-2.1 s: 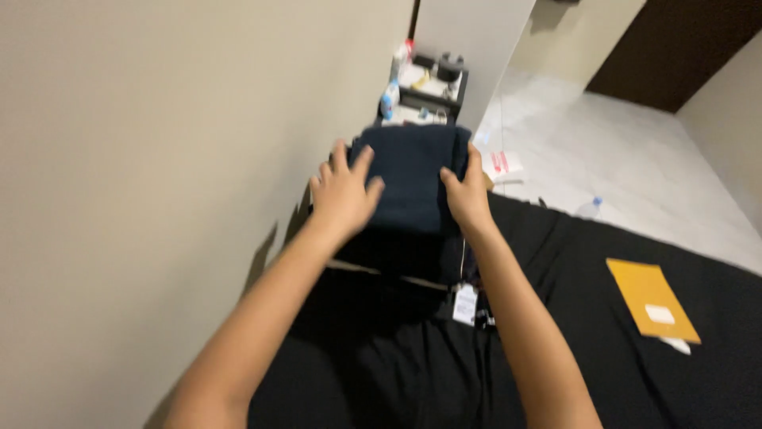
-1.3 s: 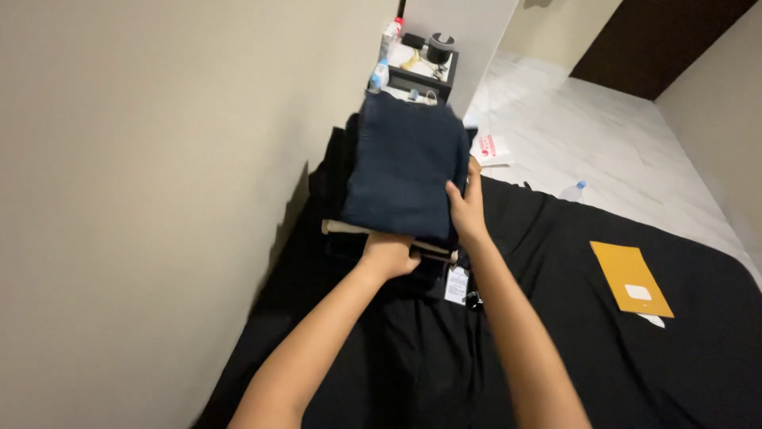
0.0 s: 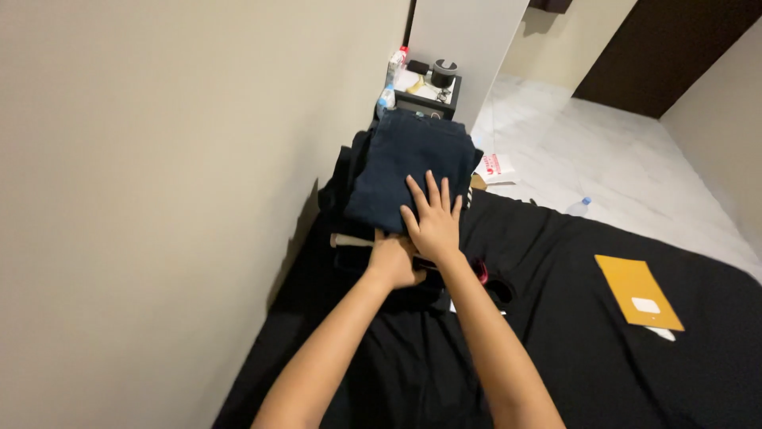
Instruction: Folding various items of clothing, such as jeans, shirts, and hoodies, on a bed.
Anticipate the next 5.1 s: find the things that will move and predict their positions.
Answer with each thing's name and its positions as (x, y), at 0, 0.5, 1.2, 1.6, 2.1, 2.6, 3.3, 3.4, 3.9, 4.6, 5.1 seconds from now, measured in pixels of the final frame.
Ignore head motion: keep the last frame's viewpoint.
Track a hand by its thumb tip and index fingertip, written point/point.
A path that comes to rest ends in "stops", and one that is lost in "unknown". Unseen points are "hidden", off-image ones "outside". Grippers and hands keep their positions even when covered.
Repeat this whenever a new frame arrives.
folded navy jeans: (411, 170) (416, 165) (410, 183) (396, 209) stops
left hand: (422, 277)/(421, 247) (421, 204)/(419, 173) (400, 216)/(389, 185) (413, 194)/(402, 163) (383, 210)/(374, 180) (459, 311)/(460, 276) (499, 414)/(513, 379) outside/(521, 402) outside (485, 427)/(489, 407) (361, 383)/(372, 385)
right hand: (403, 210)/(414, 175) (396, 220)/(407, 187) (394, 206)/(401, 170) (418, 166)/(442, 138) (398, 244)/(416, 215) (450, 393)/(456, 366) outside outside outside outside outside

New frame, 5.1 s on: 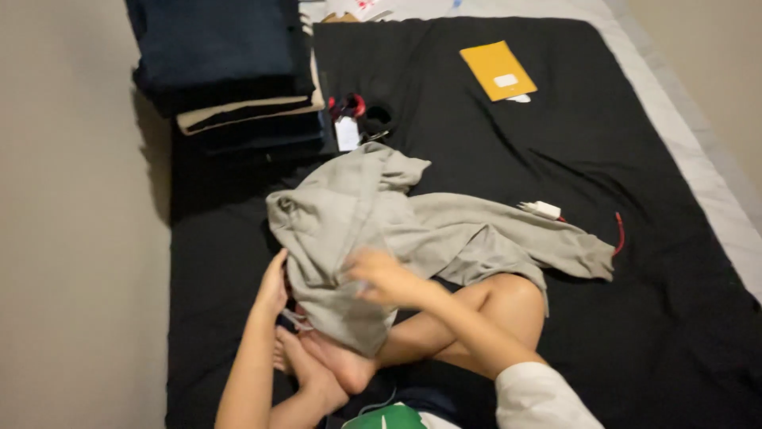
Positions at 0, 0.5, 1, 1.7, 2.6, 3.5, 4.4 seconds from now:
light grey hoodie: (387, 238) (369, 237) (289, 234) (343, 250) (319, 213) (325, 227) (336, 240)
left hand: (284, 246)/(299, 245) (308, 234)/(311, 222) (70, 188)/(89, 201) (302, 254)/(289, 235) (218, 278)/(212, 255) (256, 245)/(235, 221) (268, 260)/(252, 240)
right hand: (360, 298)/(345, 278) (433, 244)/(421, 218) (530, 199)/(544, 170) (399, 248)/(411, 217) (382, 269)/(393, 255) (407, 164)/(405, 160) (443, 260)/(444, 248)

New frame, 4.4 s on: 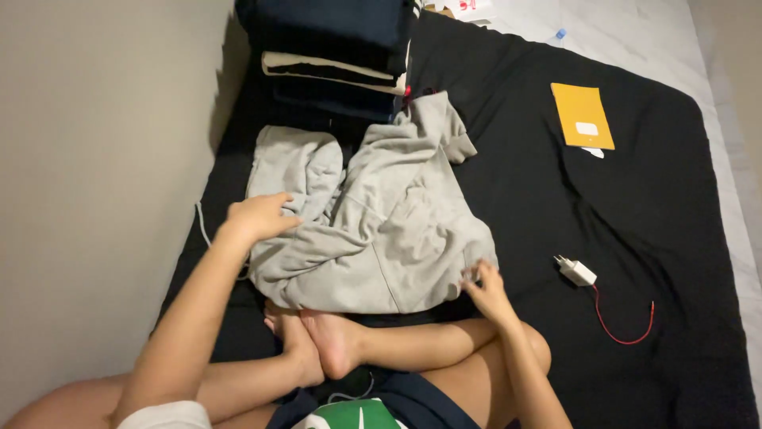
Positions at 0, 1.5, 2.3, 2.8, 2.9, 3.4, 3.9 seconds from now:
light grey hoodie: (375, 226) (375, 225) (371, 227) (371, 239) (367, 237) (364, 256) (405, 203)
left hand: (301, 223)/(291, 199) (285, 253)/(291, 241) (330, 285)/(318, 288) (357, 207)/(356, 200) (345, 211)/(350, 209) (350, 277)/(351, 283) (312, 221)/(300, 208)
right hand: (461, 282)/(465, 270) (552, 240)/(566, 237) (428, 238)/(434, 235) (405, 245)/(398, 245) (416, 239)/(415, 233) (390, 237)/(389, 218) (463, 122)/(492, 112)

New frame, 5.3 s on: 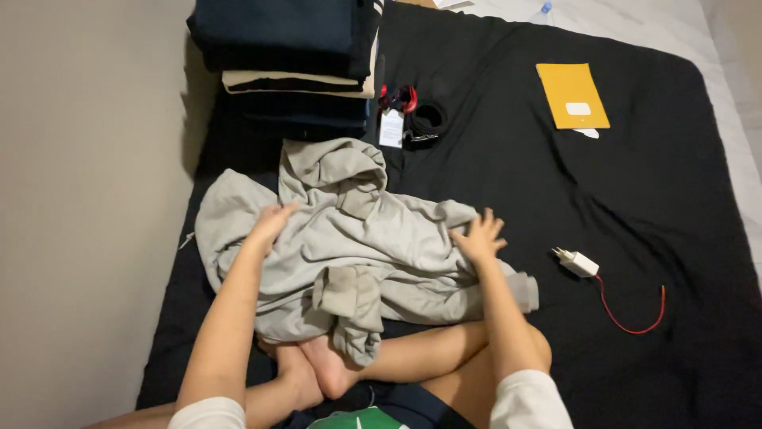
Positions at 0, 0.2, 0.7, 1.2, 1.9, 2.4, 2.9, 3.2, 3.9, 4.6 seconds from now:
light grey hoodie: (351, 250) (348, 250) (372, 227) (370, 227) (352, 246) (365, 242) (364, 251) (350, 233) (346, 239) (348, 254)
left hand: (297, 206)/(295, 215) (289, 217)/(286, 220) (302, 172)/(268, 144) (267, 224)/(256, 215) (273, 210)/(263, 201) (346, 260)/(341, 221) (349, 251)/(336, 237) (309, 181)/(292, 152) (293, 184)/(293, 184) (260, 234)/(271, 229)
right hand: (452, 232)/(472, 213) (461, 217)/(467, 212) (522, 184)/(550, 176) (510, 253)/(520, 254) (423, 204)/(423, 186) (350, 146)/(343, 139) (610, 212)/(615, 216) (576, 249)/(578, 258) (510, 174)/(510, 176) (479, 234)/(480, 227)

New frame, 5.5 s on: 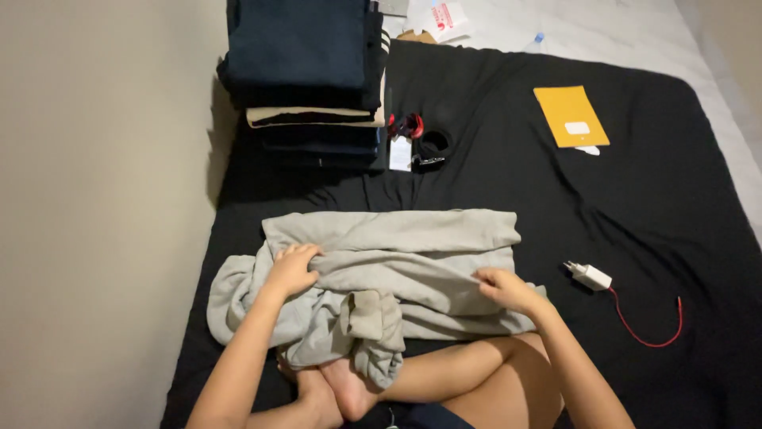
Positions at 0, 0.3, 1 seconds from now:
right hand: (480, 286)/(479, 279) (477, 299)/(468, 271) (535, 276)/(532, 244)

